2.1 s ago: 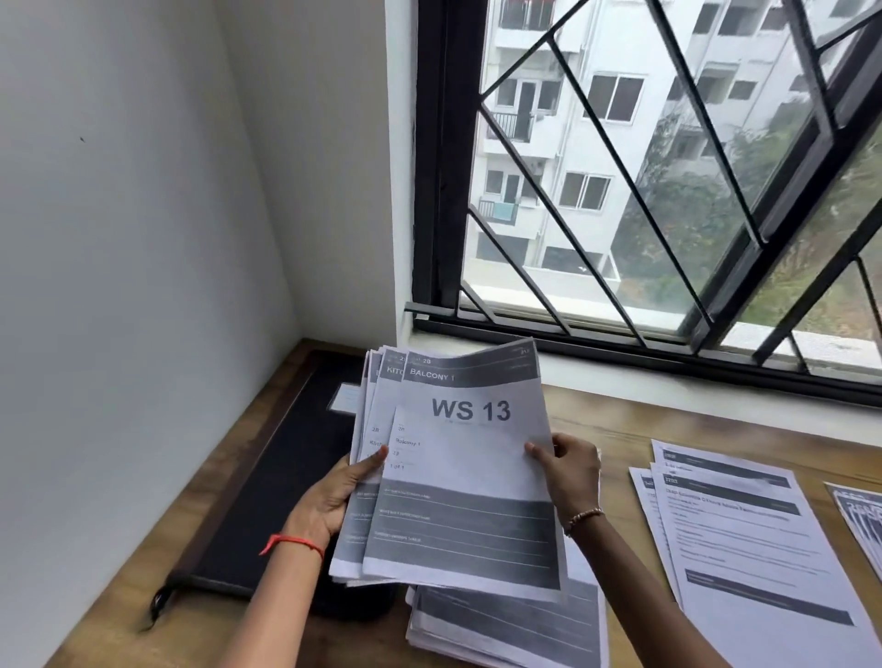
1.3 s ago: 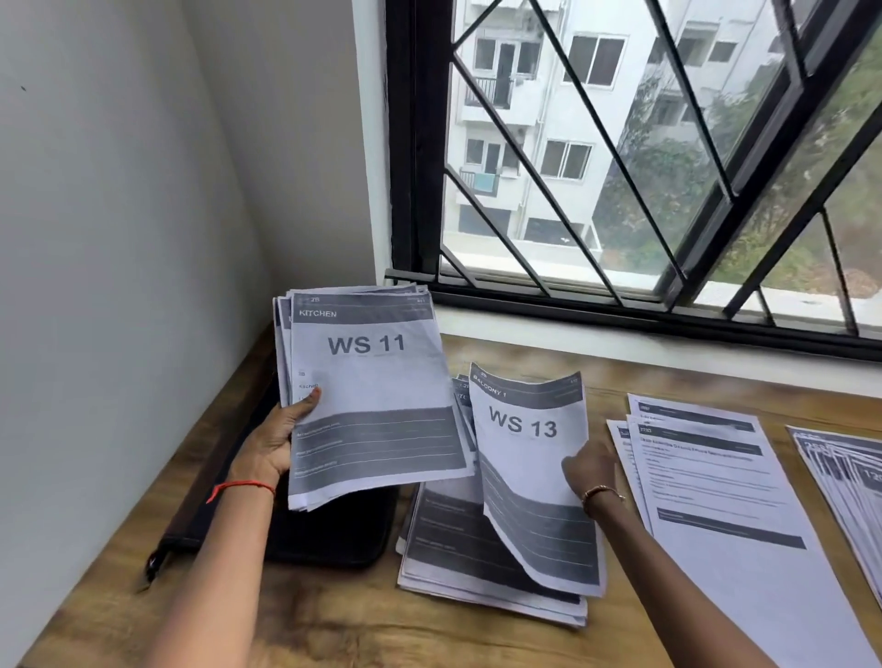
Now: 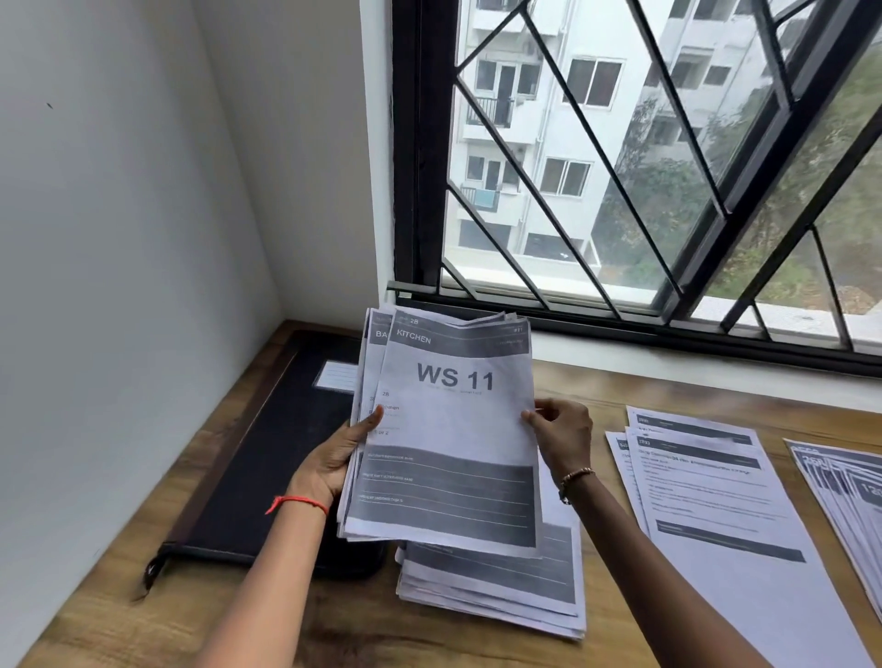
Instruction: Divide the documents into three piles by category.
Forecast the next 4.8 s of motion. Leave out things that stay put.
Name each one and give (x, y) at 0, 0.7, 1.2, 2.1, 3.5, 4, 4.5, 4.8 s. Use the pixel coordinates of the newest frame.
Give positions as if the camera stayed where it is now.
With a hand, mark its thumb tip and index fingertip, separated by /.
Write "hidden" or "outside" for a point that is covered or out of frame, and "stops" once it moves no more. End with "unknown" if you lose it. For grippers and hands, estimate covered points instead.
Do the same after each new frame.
stack of mixed printed documents: (430, 432) (380, 392) (429, 424) (390, 419) (391, 448) (413, 440) (520, 462) (564, 483)
WS 11 sheet: (448, 430) (502, 497) (505, 562) (505, 562) hidden hidden hidden hidden
WS 15 sheet: hidden (384, 388) (436, 421) (538, 455) (484, 563) hidden hidden hidden
WS 14 sheet: hidden hidden hidden (395, 415) (561, 486) (443, 469) stops
text sheet with dark bars: hidden hidden hidden hidden (399, 466) (420, 455) (594, 474) (696, 496)
left hand: (397, 419)/(410, 416) (334, 401)/(346, 392) (389, 427)/(402, 416) (352, 424)/(367, 413) (344, 458)/(352, 437) (365, 451)/(371, 432) (482, 442)/(491, 443) (526, 457)/(531, 454)
right hand: (525, 410)/(528, 399) (567, 464)/(568, 471) (492, 413)/(519, 392) (603, 456)/(597, 458) (627, 481)/(621, 474) (539, 441)/(557, 441) (600, 456)/(600, 453) (704, 477)/(711, 500)

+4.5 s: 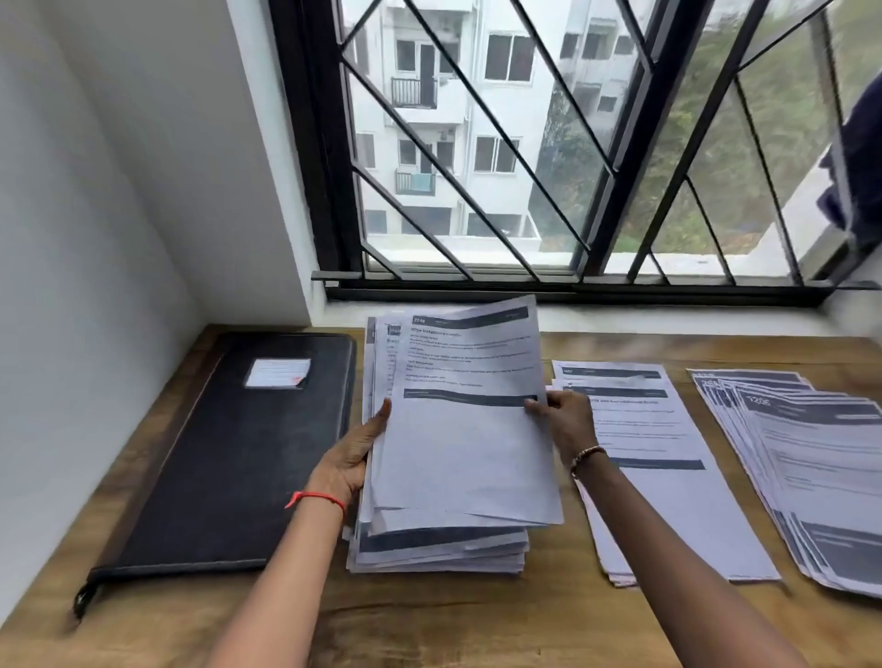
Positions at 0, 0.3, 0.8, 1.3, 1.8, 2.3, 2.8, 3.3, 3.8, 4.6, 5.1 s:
stack of mixed printed documents: (448, 424) (493, 437) (496, 431) (519, 450) (518, 432) (569, 419) (629, 453) (541, 408) (603, 426) hidden hidden
text sheet with dark bars: (469, 410) (574, 419) (680, 459) (680, 459) hidden hidden hidden hidden hidden hidden hidden
text sheet with dark bars: hidden (456, 431) (502, 426) (534, 443) (674, 461) (700, 502) (700, 502) (700, 502) hidden hidden hidden
text sheet with dark bars: hidden hidden hidden hidden (530, 424) (594, 413) (674, 440) (702, 476) (725, 508) hidden hidden
text sheet with dark bars: hidden hidden hidden hidden hidden hidden (560, 438) (545, 403) (611, 424) (672, 472) (668, 474)
WS 16 sheet: hidden hidden hidden hidden hidden hidden hidden hidden hidden (534, 362) (574, 394)
left hand: (406, 410)/(423, 412) (454, 419)/(462, 416) (440, 418)/(451, 415) (467, 428)/(475, 425) (485, 417)/(477, 414) (523, 411)/(527, 401) (570, 429)/(570, 424) (494, 396)/(500, 389) (549, 410)/(545, 399) (504, 356)/(509, 347) (536, 384)/(539, 377)
right hand: (523, 407)/(523, 404) (614, 410)/(620, 429) (694, 440)/(712, 439) (575, 432)/(585, 425) (731, 456)/(725, 453) (677, 402)/(677, 422) (697, 430)/(727, 441) (738, 458)/(729, 461) (687, 399)/(691, 418) (725, 454)/(717, 431) (682, 391)/(674, 399)

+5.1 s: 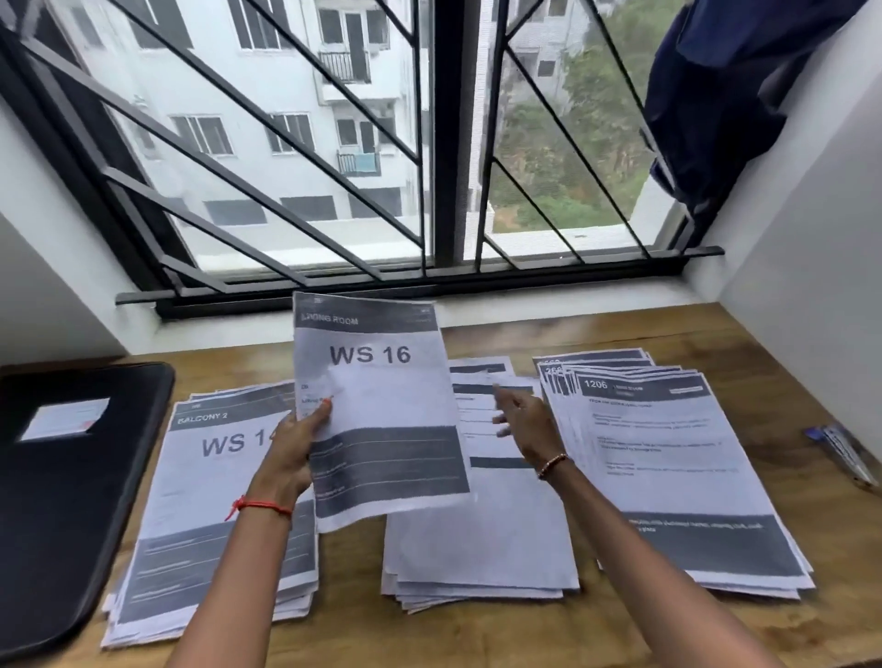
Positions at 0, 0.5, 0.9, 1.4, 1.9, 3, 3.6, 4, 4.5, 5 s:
WS 16 sheet: (380, 406) (265, 487) (248, 500) (256, 498) (208, 440) (212, 398) (255, 477) (254, 477) (267, 481) (257, 480)
pile of WS sheets: (225, 510) (225, 510) (244, 505) (252, 503) (206, 440) (209, 399) (251, 478) (251, 477) (263, 480) (255, 480)
left hand: (333, 402)/(341, 393) (193, 493)/(196, 470) (191, 487)/(194, 471) (198, 484)/(201, 465) (155, 425)/(150, 395) (176, 426)/(173, 413) (237, 570)/(239, 461) (234, 621)/(251, 505) (238, 596)/(262, 504) (219, 437)/(188, 409)
right hand: (492, 391)/(491, 398) (328, 463)/(326, 437) (284, 471)/(321, 457) (278, 469)/(333, 442) (253, 405)/(278, 388) (251, 411)/(270, 395) (286, 418)/(320, 387) (243, 393)/(263, 369) (233, 385)/(253, 381) (316, 369)/(345, 362)

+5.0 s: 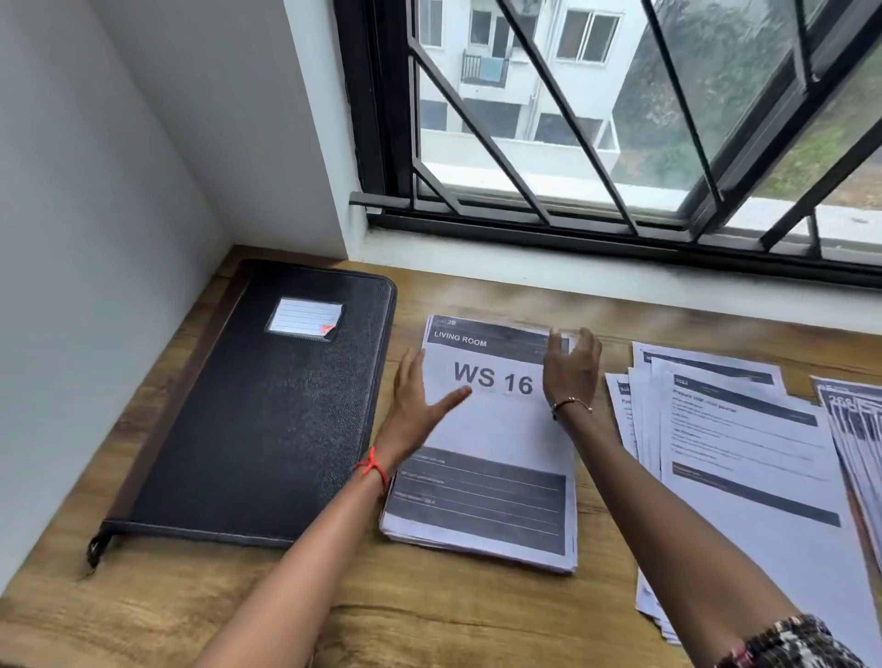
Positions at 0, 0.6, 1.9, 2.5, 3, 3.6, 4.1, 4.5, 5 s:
text sheet with dark bars: (758, 507) (758, 507) (758, 507) (758, 507) (758, 507) (758, 507) (758, 507) (718, 489) (726, 482)
pile of text sheets with dark bars: (751, 503) (751, 503) (751, 503) (751, 503) (751, 503) (751, 503) (724, 503) (689, 483) (695, 472)
left hand: (472, 389)/(425, 344) (465, 367)/(430, 338) (433, 450)/(408, 413) (438, 411)/(404, 386) (443, 374)/(431, 383) (469, 379)/(429, 346) (652, 429)/(646, 431) (680, 432)/(672, 428) (668, 420)/(668, 404)
right hand: (557, 331)/(581, 329) (553, 353)/(567, 337) (568, 458)/(576, 434) (574, 440)/(581, 425) (554, 376)/(550, 363) (563, 374)/(569, 355) (804, 454)/(815, 449) (764, 449)/(779, 450) (785, 435)/(773, 418)

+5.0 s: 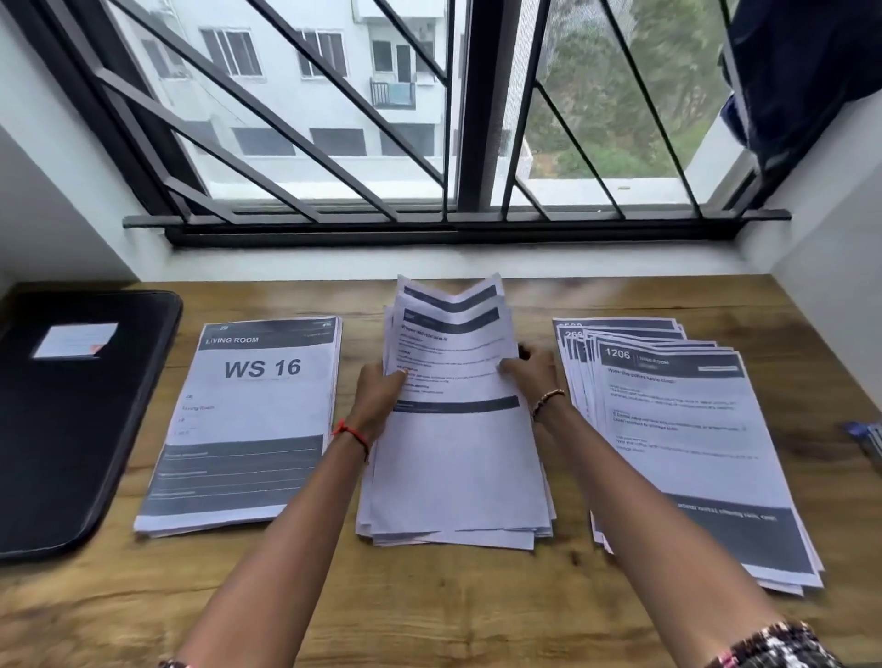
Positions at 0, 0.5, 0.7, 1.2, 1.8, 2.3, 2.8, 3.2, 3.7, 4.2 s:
text sheet with dark bars: (458, 416) (451, 329) (445, 332) (443, 353) (443, 414) stops
pile of text sheets with dark bars: (458, 416) (451, 313) (446, 324) (444, 353) (444, 414) stops
left hand: (404, 372)/(411, 359) (405, 305)/(380, 293) (399, 325)/(381, 315) (400, 346)/(387, 333) (396, 374)/(386, 351) (390, 352)/(388, 336) (385, 358)/(386, 345) (378, 411)/(378, 386) (385, 417)/(372, 393) (442, 388)/(422, 355)
right hand: (502, 367)/(496, 356) (498, 290)/(514, 296) (490, 319)/(506, 320) (484, 344)/(490, 334) (488, 366)/(504, 347) (498, 331)/(497, 336) (494, 336)/(500, 332) (507, 397)/(515, 382) (495, 425)/(513, 399) (607, 408)/(604, 393)

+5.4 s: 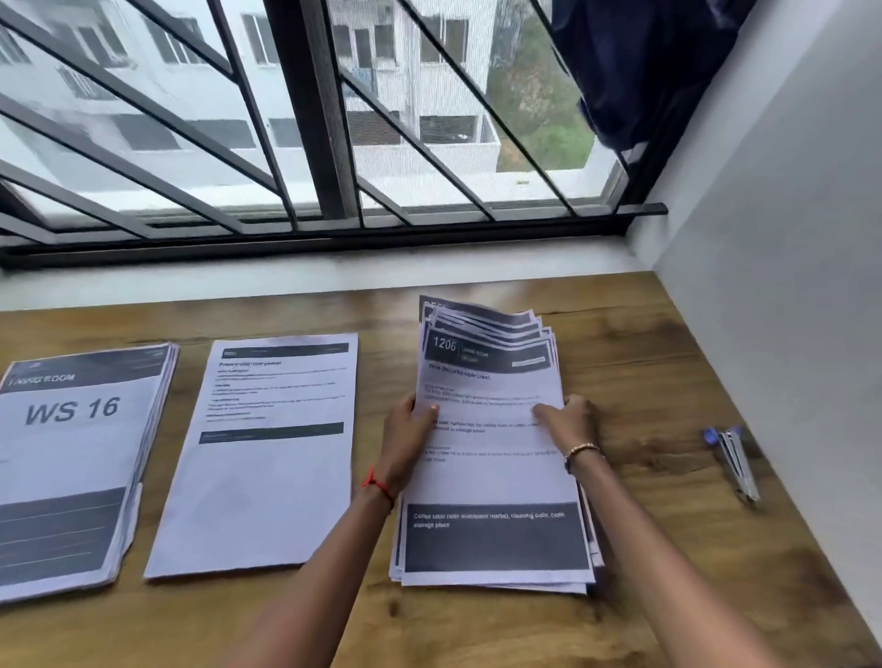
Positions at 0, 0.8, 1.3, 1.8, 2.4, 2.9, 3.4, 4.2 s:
pile of numbered sheets headed 1206: (493, 448) (482, 327) (472, 360) (466, 416) (466, 418) (465, 413) (471, 417) (466, 423)
left hand: (437, 407)/(445, 398) (432, 339)/(432, 331) (426, 370)/(426, 352) (411, 376)/(392, 344) (466, 402)/(419, 342) (486, 522)/(482, 428) (496, 501)/(472, 404) (398, 334)/(399, 343)
right hand: (531, 408)/(541, 417) (522, 354)/(533, 336) (503, 375)/(515, 362) (512, 361)/(538, 340) (492, 328)/(509, 297) (434, 321)/(439, 317) (451, 314)/(461, 293) (514, 332)/(516, 314)

